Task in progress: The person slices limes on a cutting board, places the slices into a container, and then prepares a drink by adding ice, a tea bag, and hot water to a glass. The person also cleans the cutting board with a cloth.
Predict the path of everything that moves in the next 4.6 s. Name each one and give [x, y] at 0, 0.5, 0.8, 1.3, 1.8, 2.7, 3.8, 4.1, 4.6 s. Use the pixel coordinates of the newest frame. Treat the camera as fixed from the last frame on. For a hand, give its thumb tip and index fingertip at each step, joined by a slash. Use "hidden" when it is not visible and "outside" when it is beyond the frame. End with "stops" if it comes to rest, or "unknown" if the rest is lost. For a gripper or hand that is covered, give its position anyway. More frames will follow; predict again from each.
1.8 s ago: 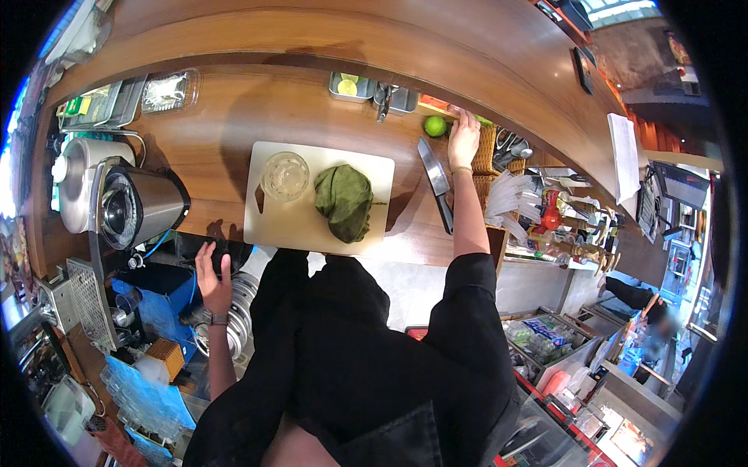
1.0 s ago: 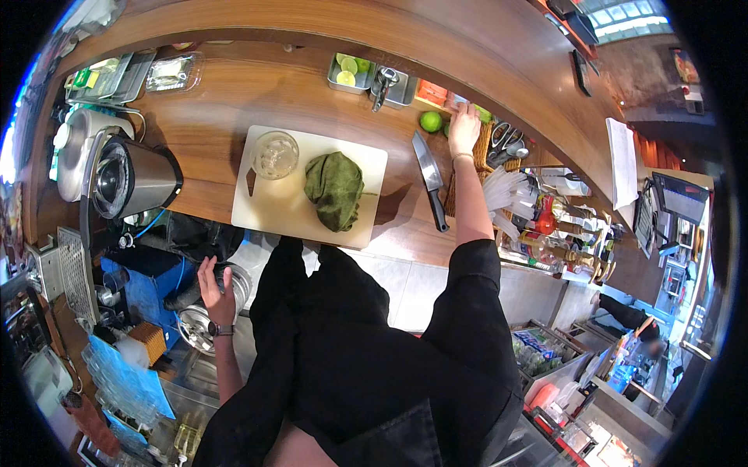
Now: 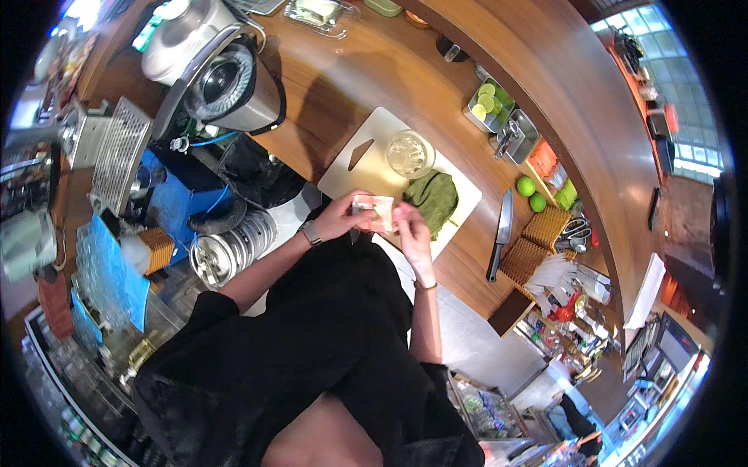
green cloth: [434, 200] [354, 197] [307, 91] stops
stack of pink tea packets: [373, 212] [271, 140] [262, 145] [393, 200] [407, 236] stops
pink tea packet: hidden hidden hidden [433, 229] [411, 227] [390, 226] [388, 227] [366, 211] [361, 176]
tea bag with tag: hidden hidden hidden hidden hidden hidden hidden [393, 219] [407, 194]
left hand: [370, 216]/[371, 196] [292, 170]/[289, 160] [291, 180]/[292, 173] [393, 214]/[394, 182] [401, 232]/[400, 226] [393, 207]/[396, 204] [377, 234]/[390, 208] [361, 214]/[368, 201] [399, 202]/[410, 182]
right hand: [398, 213]/[399, 206] [350, 215]/[364, 197] [316, 140]/[334, 133] [432, 241]/[430, 239] [415, 233]/[420, 228] [446, 208]/[446, 207] [395, 231]/[393, 229] [408, 223]/[405, 223] [425, 204]/[425, 192]

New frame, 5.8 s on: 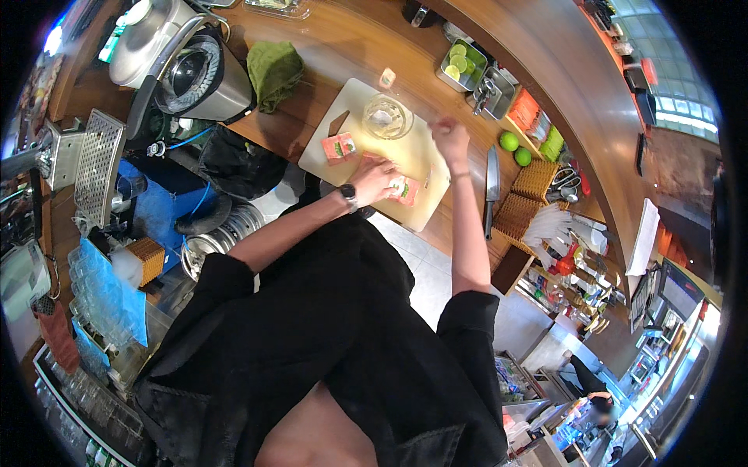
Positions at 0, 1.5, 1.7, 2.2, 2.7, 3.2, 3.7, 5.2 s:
pink tea packet: [402, 189] [385, 195] [386, 191] [373, 191] [357, 190] [346, 144] hidden [338, 145]
tea bag with tag: hidden hidden hidden hidden [363, 193] [389, 184] [376, 136] [380, 121]
left hand: [392, 192]/[400, 174] [385, 176]/[388, 176] [380, 175]/[384, 177] [367, 200]/[377, 173] [352, 194]/[367, 166] [349, 164]/[347, 127] [381, 147]/[390, 129] [381, 181]/[386, 163]
right hand: [428, 125]/[436, 121] [433, 181]/[430, 183] [411, 180]/[409, 178] [382, 193]/[379, 188] [365, 193]/[361, 191] [405, 189]/[400, 190] [395, 152]/[399, 136] [402, 155]/[409, 145]

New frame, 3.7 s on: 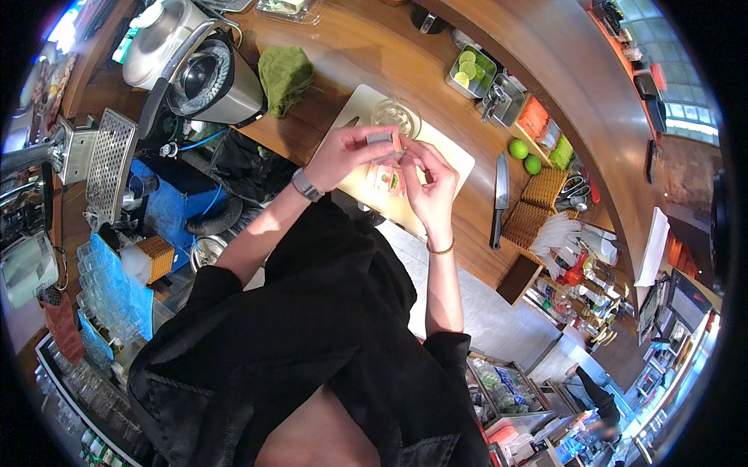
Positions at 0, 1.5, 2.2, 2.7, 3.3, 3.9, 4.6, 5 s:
pink tea packet: [387, 179] [393, 180] [407, 190] [404, 196] [387, 191] [385, 188] [367, 175] [355, 153]
tea bag with tag: [383, 141] [389, 126] stops
left hand: [388, 152]/[397, 134] [390, 187]/[396, 169] [400, 181]/[400, 177] [402, 195]/[404, 191] [392, 185]/[393, 173] [380, 197]/[389, 172] [362, 182]/[370, 157] [356, 160]/[355, 128]
right hand: [403, 157]/[406, 141] [412, 161]/[419, 151] [403, 200]/[407, 192] [416, 185]/[410, 189] [401, 187]/[400, 184] [393, 190]/[390, 188] [396, 173]/[395, 174] [413, 173]/[406, 176]

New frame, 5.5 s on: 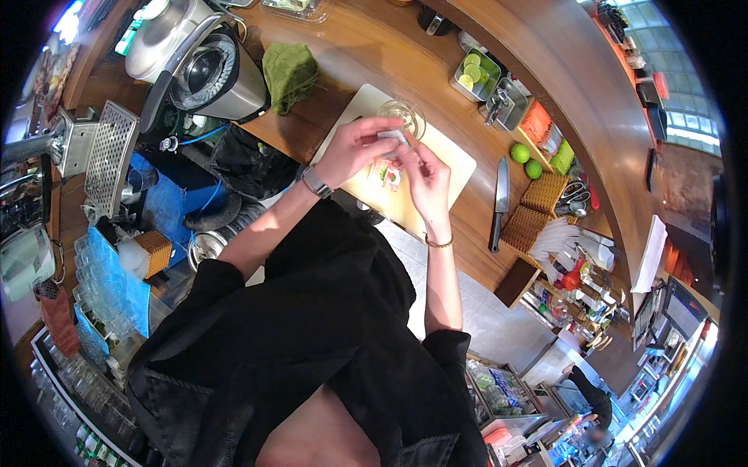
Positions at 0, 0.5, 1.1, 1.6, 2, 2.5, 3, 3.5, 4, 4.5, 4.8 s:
pink tea packet: [386, 173] [386, 173] [386, 173] [393, 177] [397, 181] [387, 199] [394, 199] [387, 191] [381, 190] [363, 151] hidden
tea bag with tag: [393, 139] [399, 125] [394, 126] [393, 129] [393, 129] [393, 129] [393, 129] [393, 129] [393, 129] hidden hidden
left hand: [393, 145]/[401, 124] [380, 138]/[391, 113] [347, 156]/[348, 147] [394, 182]/[401, 168] [398, 182]/[399, 169] [395, 187]/[394, 183] [395, 198]/[397, 192] [386, 177]/[388, 174] [378, 201]/[392, 164] [357, 168]/[363, 127] [375, 165]/[379, 131]
right hand: [407, 150]/[400, 144] [433, 101]/[420, 107] [432, 93]/[419, 101] [457, 100]/[452, 104] [408, 176]/[407, 176] [402, 183]/[404, 182] [404, 190]/[400, 195] [406, 190]/[405, 186] [395, 191]/[392, 187] [441, 163]/[436, 164] [434, 155]/[428, 153]

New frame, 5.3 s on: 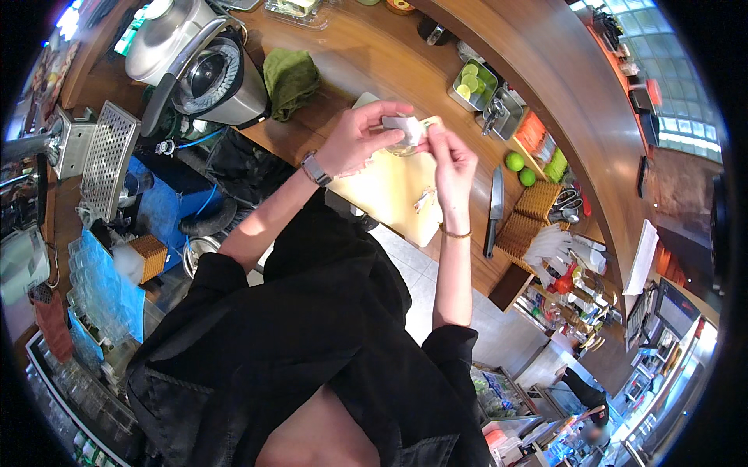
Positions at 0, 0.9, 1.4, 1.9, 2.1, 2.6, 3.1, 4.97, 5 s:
clear glass cup: [404, 140] [404, 140] [404, 140] [404, 140] [404, 140] [404, 140] [404, 140] [322, 92] [324, 89]
pink tea packet: hidden [355, 157] [368, 158] [342, 161] [302, 188] [240, 196] hidden [227, 183] [227, 183]
torn pink wrapper strips: [424, 200] [424, 200] [433, 198] [428, 191] [429, 191] [353, 220] hidden hidden hidden
left hand: [401, 135]/[409, 110] [348, 144]/[347, 135] [370, 171]/[372, 147] [340, 169]/[333, 158] [304, 187]/[301, 182] [242, 191]/[243, 194] [238, 231]/[235, 227] [351, 104]/[298, 79] [351, 104]/[296, 79]
right hand: [432, 131]/[420, 131] [427, 105]/[420, 112] [429, 195]/[443, 198] [419, 196]/[422, 192] [421, 196]/[424, 196] [376, 215]/[370, 219] [255, 173]/[260, 174] [373, 234]/[367, 229] [357, 231]/[350, 225]

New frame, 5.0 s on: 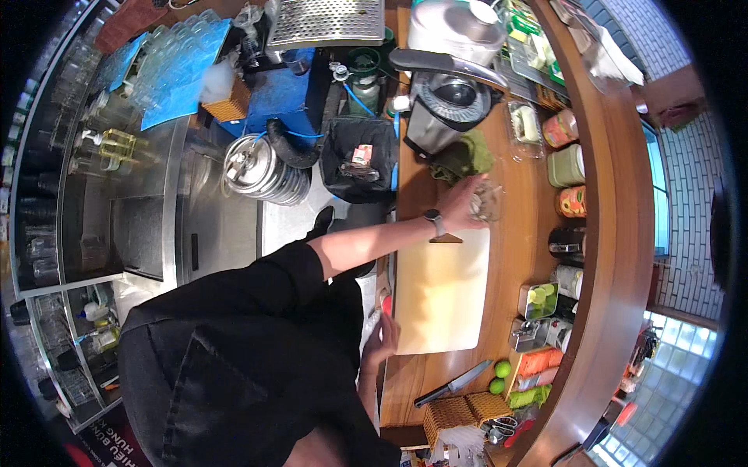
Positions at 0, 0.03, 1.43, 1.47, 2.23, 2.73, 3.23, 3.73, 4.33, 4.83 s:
green cloth: [463, 156] [463, 156] [336, 2] outside [325, 5] [319, 9] stops
pale green electric kettle: hidden hidden outside outside outside hidden [277, 21] [491, 294] [484, 294] [483, 292]
left hand: [485, 229]/[484, 175] [485, 229]/[483, 173] [199, 78]/[204, 90] [200, 82]/[205, 93] [213, 213]/[220, 228] [210, 180]/[213, 190] [271, 177]/[268, 172] [358, 206]/[367, 193] [469, 188]/[488, 183] [471, 190]/[484, 192]
right hand: [379, 308]/[382, 300] [374, 292]/[376, 284] [324, 31]/[326, 16] [324, 28]/[326, 12] unknown

